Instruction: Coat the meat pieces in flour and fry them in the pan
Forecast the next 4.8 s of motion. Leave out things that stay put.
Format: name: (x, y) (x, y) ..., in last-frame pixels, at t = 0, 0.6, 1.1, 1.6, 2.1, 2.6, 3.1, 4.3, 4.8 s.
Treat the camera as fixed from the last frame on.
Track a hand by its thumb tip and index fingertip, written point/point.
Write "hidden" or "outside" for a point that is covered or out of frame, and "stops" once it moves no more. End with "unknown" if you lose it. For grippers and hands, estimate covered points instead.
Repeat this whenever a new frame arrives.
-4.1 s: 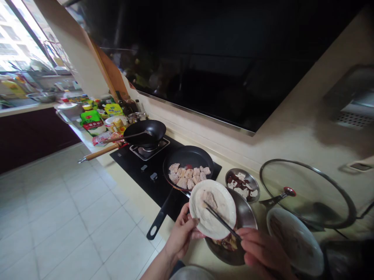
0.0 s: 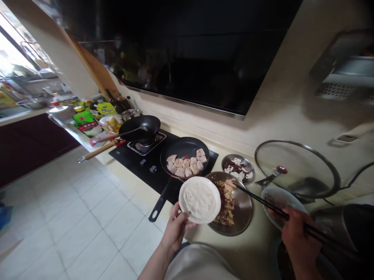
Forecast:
white bowl of flour: (200, 200) (207, 201) (206, 199) (208, 199) (208, 199) (208, 199) (209, 200) stops
pair of black chopsticks: (288, 217) (242, 219) (252, 220) (253, 219) (254, 218) (245, 219) (250, 215) (254, 214) hidden
meat piece: (230, 185) (203, 194) (203, 191) (206, 189) (209, 187) (206, 192) (206, 198) (205, 197) hidden
left hand: (191, 212)/(185, 202) (198, 212)/(193, 200) (196, 210)/(191, 197) (197, 211)/(193, 198) (198, 210)/(194, 198) (197, 211)/(193, 198) (196, 210)/(193, 196) (197, 211)/(193, 197) (199, 209)/(196, 196)
right hand: (290, 212)/(281, 212) (249, 225)/(243, 224) (259, 222)/(252, 220) unknown

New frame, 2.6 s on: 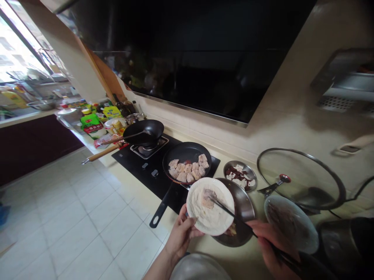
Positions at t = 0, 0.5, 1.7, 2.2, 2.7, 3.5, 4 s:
white bowl of flour: (210, 206) (211, 207) (211, 207) (214, 207) (214, 207) (208, 200) (196, 198)
pair of black chopsticks: (248, 228) (254, 225) (257, 223) hidden hidden (252, 209) (220, 158)
meat piece: (209, 198) (208, 205) (207, 204) hidden hidden (208, 186) (189, 152)
left hand: (198, 218)/(195, 204) (197, 217)/(194, 202) (198, 218)/(195, 203) (201, 216)/(198, 203) (202, 217)/(199, 204) (196, 210)/(193, 199) (185, 206)/(183, 198)
right hand: (255, 233)/(248, 230) (264, 225)/(257, 226) (263, 222)/(258, 222) unknown

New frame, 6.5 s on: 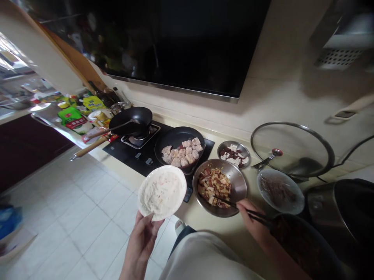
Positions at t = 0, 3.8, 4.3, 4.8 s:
white bowl of flour: (162, 192) (197, 173) (197, 177) (203, 171)
pair of black chopsticks: (241, 208) hidden (244, 197) (248, 201)
meat piece: hidden hidden (198, 176) (204, 170)
left hand: (155, 214)/(148, 199) (188, 185)/(183, 176) (189, 185)/(185, 176) (193, 181)/(189, 171)

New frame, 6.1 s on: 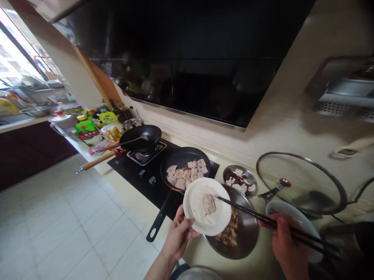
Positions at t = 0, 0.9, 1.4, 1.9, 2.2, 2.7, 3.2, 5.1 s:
white bowl of flour: (207, 206) (207, 207) (206, 207) (201, 206) (196, 204) (199, 204) (196, 202) hidden
pair of black chopsticks: hidden (258, 223) (260, 222) (250, 221) (233, 192) (238, 199) hidden (201, 156)
meat piece: hidden (208, 206) (207, 204) (204, 204) (199, 203) (200, 203) hidden (183, 164)
left hand: (197, 218)/(191, 203) (196, 221)/(190, 205) (195, 221)/(190, 205) (191, 219)/(186, 204) (186, 218)/(181, 205) (187, 216)/(184, 202) (186, 214)/(182, 203) unknown

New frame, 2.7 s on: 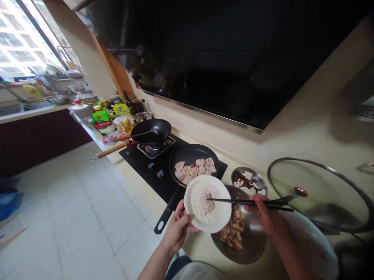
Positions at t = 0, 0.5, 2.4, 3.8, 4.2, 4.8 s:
white bowl of flour: (207, 204) (204, 201) hidden (178, 217) (182, 220) (211, 217)
pair of black chopsticks: (249, 203) hidden (211, 155) (241, 252) (256, 230) (262, 236)
meat piece: (207, 202) hidden (192, 161) stops
meat piece: hidden hidden hidden hidden (220, 210) (209, 217)

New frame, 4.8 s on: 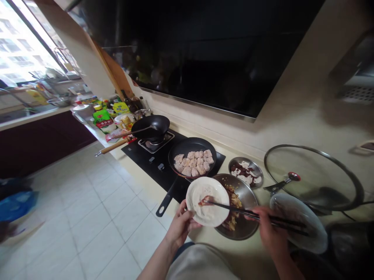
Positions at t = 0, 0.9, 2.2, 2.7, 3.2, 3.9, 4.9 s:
white bowl of flour: (207, 201) (218, 201) (217, 191) (213, 191) (211, 188) (214, 187) (211, 192)
pair of black chopsticks: (254, 215) (262, 215) (241, 213) (254, 219) (246, 221) (255, 222) (240, 210)
meat piece: (206, 201) (214, 192) (216, 180) (212, 188) (214, 188) (217, 184) (212, 184)
left hand: (197, 213)/(193, 200) (203, 208)/(200, 194) (206, 200)/(201, 189) (203, 202)/(197, 190) (202, 200)/(197, 188) (203, 197)/(199, 186) (200, 202)/(195, 190)
right hand: (263, 210)/(256, 214) (270, 219)/(263, 216) (248, 234)/(242, 230) (270, 230)/(262, 226) (266, 238)/(258, 235) (271, 235)/(265, 231) (251, 234)/(248, 227)

